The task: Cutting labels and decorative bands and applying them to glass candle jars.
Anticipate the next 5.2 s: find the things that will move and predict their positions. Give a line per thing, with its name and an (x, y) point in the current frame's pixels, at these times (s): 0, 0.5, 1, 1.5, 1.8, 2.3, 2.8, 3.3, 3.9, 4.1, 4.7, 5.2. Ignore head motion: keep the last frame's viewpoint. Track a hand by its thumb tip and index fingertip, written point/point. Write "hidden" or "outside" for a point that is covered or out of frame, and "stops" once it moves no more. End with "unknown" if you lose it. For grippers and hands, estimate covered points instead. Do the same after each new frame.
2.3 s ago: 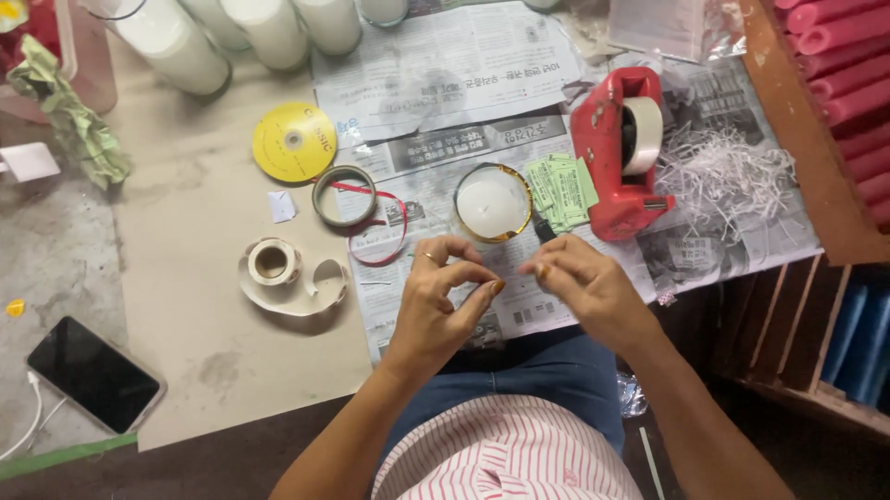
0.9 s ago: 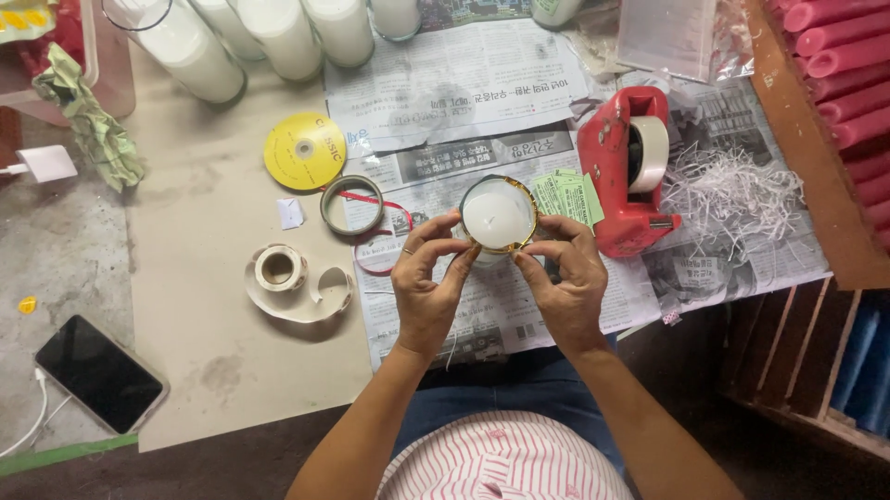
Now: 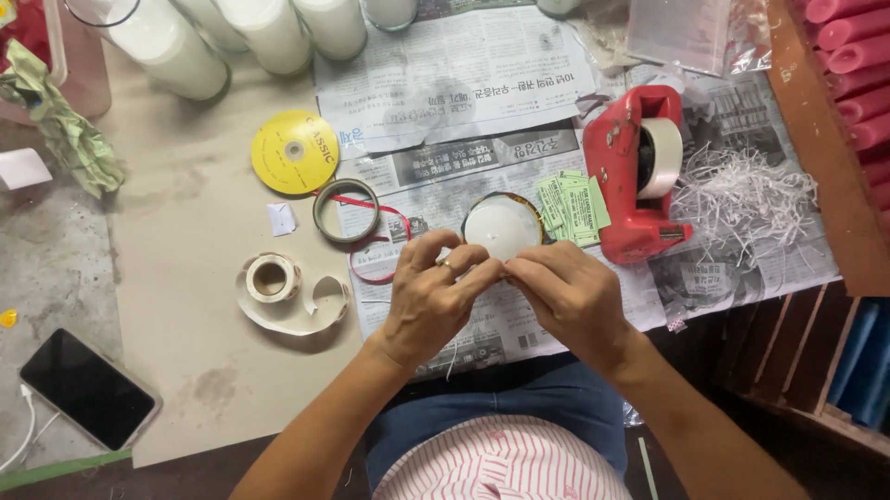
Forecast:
glass candle jar with gold rim band: (502, 229) (492, 237) (486, 243) (486, 243) (495, 248) (497, 251) (497, 251) (497, 251) (495, 242) (496, 242) (496, 238) (492, 254)
strip of clear tape: hidden hidden (674, 214) (617, 268) (601, 305) (517, 333) (506, 329) (499, 292) (498, 276) (497, 277) (497, 273) hidden
left hand: (499, 267)/(500, 265) (514, 273)/(488, 279) (486, 289)/(476, 270) (490, 302)/(429, 204) (515, 296)/(457, 200) (513, 342)/(499, 324) (491, 329)/(488, 328) (476, 295)/(473, 294) (475, 280)/(466, 277) (468, 274)/(455, 270) (484, 279)/(496, 274) (494, 297)/(458, 227)
right hand: (506, 269)/(506, 268) (646, 230)/(651, 216) (680, 223)/(679, 222) (613, 274)/(613, 274) (610, 304)/(604, 300) (538, 321)/(528, 337) (528, 340)/(524, 302) (522, 291)/(527, 292) (521, 272)/(551, 248) (530, 264)/(547, 246) (498, 282)/(496, 279) (573, 280)/(577, 260)

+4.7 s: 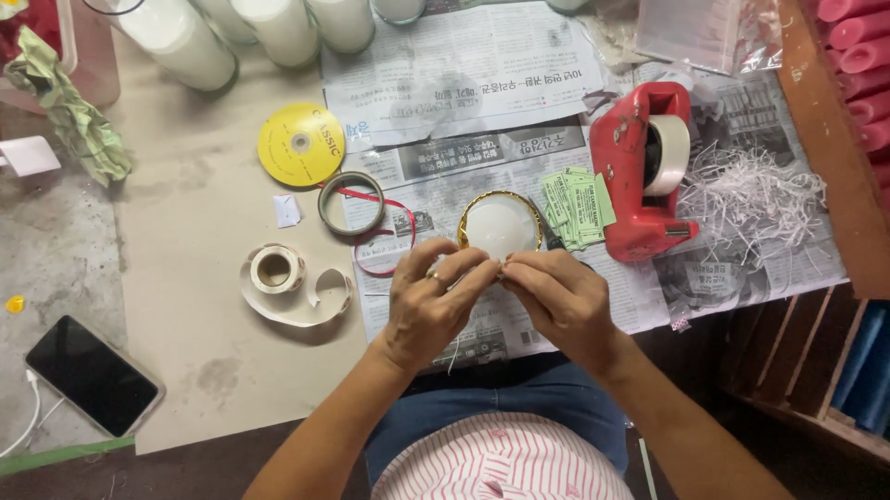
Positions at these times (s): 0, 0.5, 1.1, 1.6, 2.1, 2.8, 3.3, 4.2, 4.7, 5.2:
glass candle jar with gold rim band: (501, 228) (496, 244) (496, 244) (491, 247) (499, 241) (499, 241) (499, 241) (499, 241) (499, 231) (495, 243)
strip of clear tape: hidden hidden (660, 204) (642, 259) (565, 314) (517, 320) (509, 287) (502, 280) (499, 274) hidden
left hand: (487, 270)/(500, 265) (497, 288)/(463, 217) (516, 309)/(413, 229) (502, 299)/(428, 203) (475, 310)/(453, 274) (500, 323)/(497, 323) (487, 288)/(483, 287) (468, 277)/(470, 277) (490, 262)/(484, 276) (431, 322)/(433, 308)
right hand: (502, 273)/(499, 270) (578, 272)/(582, 252) (674, 209)/(671, 210) (646, 262)/(647, 269) (584, 308)/(569, 325) (544, 346)/(530, 301) (534, 284)/(537, 283) (527, 276)/(528, 280) (503, 270)/(509, 275) (737, 162)/(710, 158)

